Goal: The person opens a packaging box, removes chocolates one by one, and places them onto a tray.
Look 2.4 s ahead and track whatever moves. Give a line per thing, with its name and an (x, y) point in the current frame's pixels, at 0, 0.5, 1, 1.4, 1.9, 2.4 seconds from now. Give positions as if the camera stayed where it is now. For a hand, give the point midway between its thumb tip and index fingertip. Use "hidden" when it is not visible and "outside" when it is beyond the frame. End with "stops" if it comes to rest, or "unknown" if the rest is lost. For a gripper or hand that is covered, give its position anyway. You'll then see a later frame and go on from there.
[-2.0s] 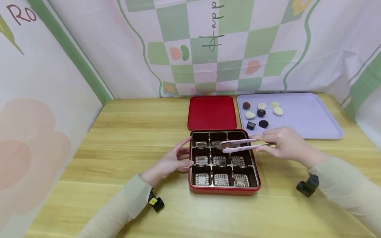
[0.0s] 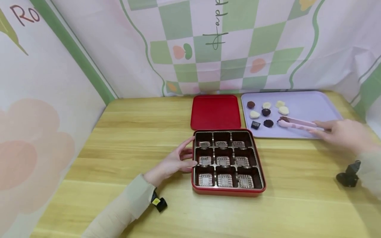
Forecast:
pink tongs: (302, 125) (305, 121) (302, 126) (292, 141) (284, 158) (283, 160)
right hand: (320, 127) (324, 125) (322, 129) (310, 144) (300, 159) (299, 161)

